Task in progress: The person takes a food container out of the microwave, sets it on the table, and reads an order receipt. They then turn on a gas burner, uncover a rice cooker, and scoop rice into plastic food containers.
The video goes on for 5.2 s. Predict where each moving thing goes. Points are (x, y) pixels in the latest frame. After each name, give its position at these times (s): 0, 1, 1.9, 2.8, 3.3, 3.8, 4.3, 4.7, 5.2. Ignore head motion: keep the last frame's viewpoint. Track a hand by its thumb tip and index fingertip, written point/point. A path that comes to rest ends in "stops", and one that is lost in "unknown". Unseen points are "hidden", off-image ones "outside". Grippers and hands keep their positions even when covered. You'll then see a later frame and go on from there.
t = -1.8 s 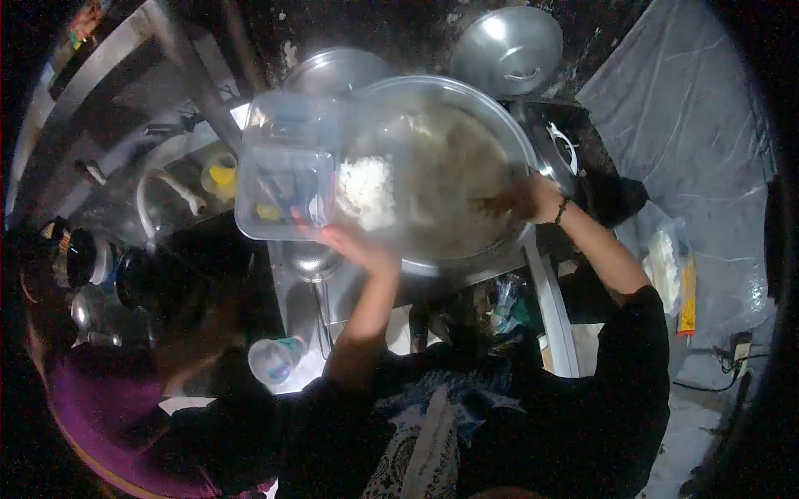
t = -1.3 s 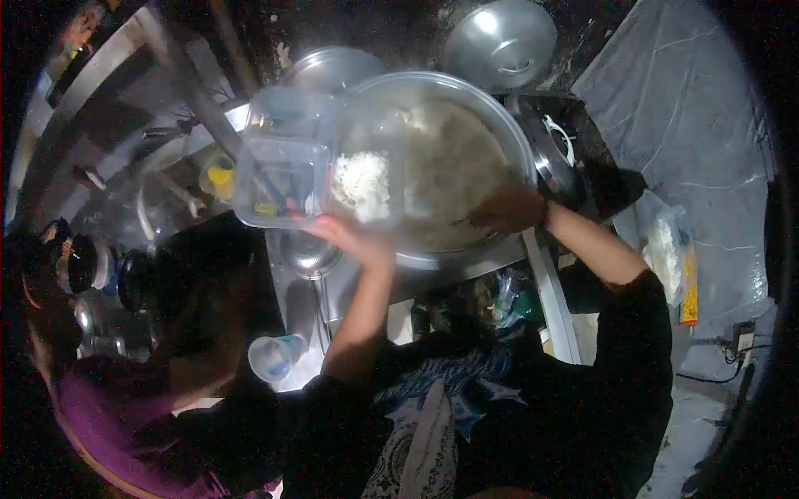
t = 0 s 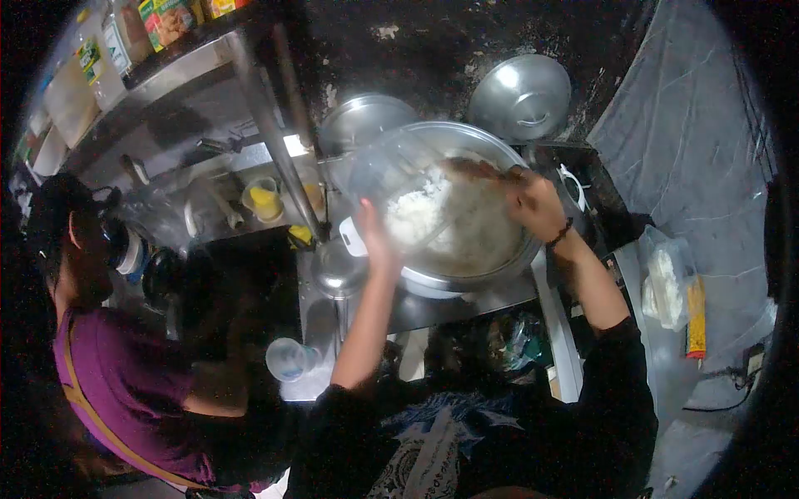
wooden rice paddle: (464, 168) (463, 183) (481, 202) (458, 198) (523, 199) stops
clear hinged plastic food container: (397, 193) (414, 196) (420, 200) (424, 204) (442, 202) (432, 199) (436, 186) (430, 188) (436, 193)
left hand: (364, 203)/(375, 194) (373, 196)/(391, 190) (379, 195)/(400, 190) (383, 194)/(403, 190) (388, 199)/(397, 188) (395, 212)/(386, 192) (405, 226)/(382, 200) (402, 228)/(378, 200) (369, 207)/(391, 187)
right hand: (510, 197)/(501, 179) (502, 194)/(481, 178) (522, 209)/(491, 197) (496, 211)/(481, 196) (506, 191)/(508, 186) (463, 169)/(473, 169) (460, 166)/(474, 165) (457, 163)/(471, 162) (469, 149)/(477, 155)

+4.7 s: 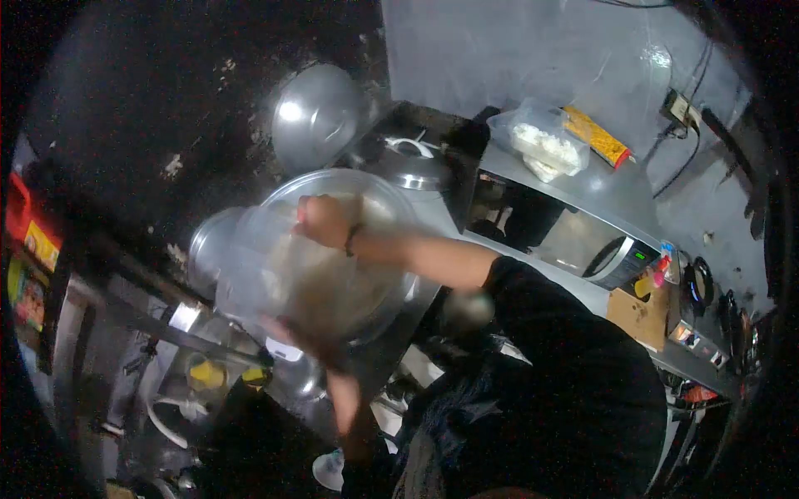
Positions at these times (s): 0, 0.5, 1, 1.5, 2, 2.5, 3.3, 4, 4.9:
wooden rice paddle: (358, 210) (358, 210) (358, 210) (358, 210) (354, 239) (353, 215) (370, 256) (388, 265) (371, 248)
clear hinged plastic food container: (297, 264) (305, 266) (533, 137) (620, 185) (612, 192) stops
clear hinged plastic food container: hidden (254, 274) (260, 261) (254, 282) (239, 296) (239, 294) (240, 304) (252, 277) (255, 279)
left hand: (302, 317)/(268, 312) (266, 326)/(268, 294) (260, 311)/(254, 300) (262, 327)/(248, 320) (267, 320)/(247, 325) (266, 322)/(247, 326) (271, 321)/(248, 328) (270, 291)/(245, 298) (281, 296)/(254, 306)
right hand: (298, 229)/(307, 218) (292, 215)/(302, 213) (578, 99)/(575, 98) (656, 189)/(662, 190) (358, 225)/(352, 224) (374, 202)/(376, 197) (403, 240)/(399, 243) (421, 247)/(409, 248) (395, 230)/(389, 226)

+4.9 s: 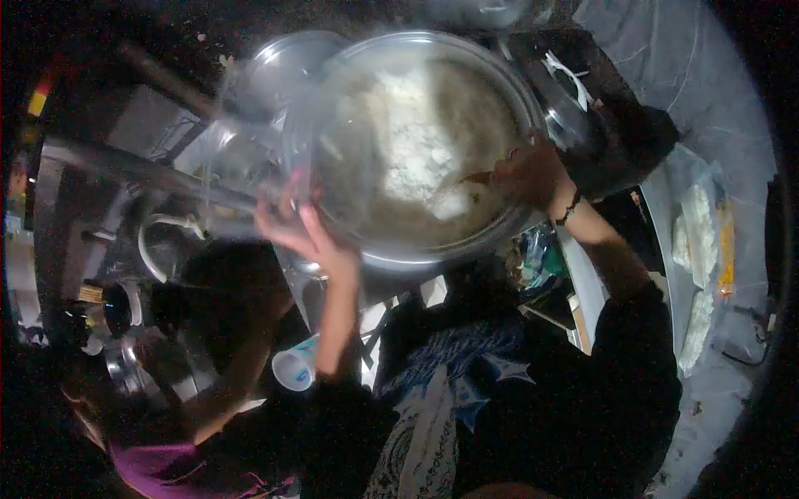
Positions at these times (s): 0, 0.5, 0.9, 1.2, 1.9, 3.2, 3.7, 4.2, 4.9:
wooden rice paddle: (472, 181) (479, 179) (472, 192) (476, 206) (486, 187) (396, 196) (403, 207) (428, 139) (421, 219)
clear hinged plastic food container: (293, 156) (329, 202) (329, 206) (329, 205) (315, 186) (366, 197) (368, 199) (319, 174) (256, 212)
left hand: (318, 200)/(279, 188) (365, 240)/(316, 222) (365, 241)/(313, 226) (363, 237)/(311, 230) (364, 235)/(298, 228) (313, 210)/(349, 182) (312, 207)/(347, 178) (271, 225)/(287, 195) (268, 273)/(254, 238)
right hand: (510, 170)/(505, 160) (497, 179)/(498, 174) (497, 198)/(498, 194) (504, 203)/(493, 197) (503, 186)/(496, 178) (476, 179)/(435, 178) (471, 193)/(418, 185) (490, 154)/(455, 136) (437, 216)/(437, 213)

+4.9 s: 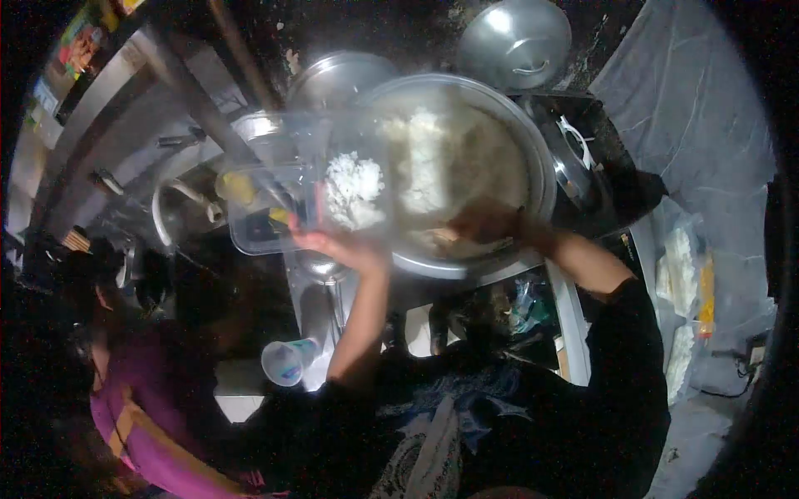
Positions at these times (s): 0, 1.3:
wooden rice paddle: (444, 233) (456, 195)
clear hinged plastic food container: (312, 185) (398, 208)
left hand: (311, 240)/(299, 210) (327, 208)/(358, 196)
right hand: (458, 234)/(456, 233) (502, 202)/(469, 185)

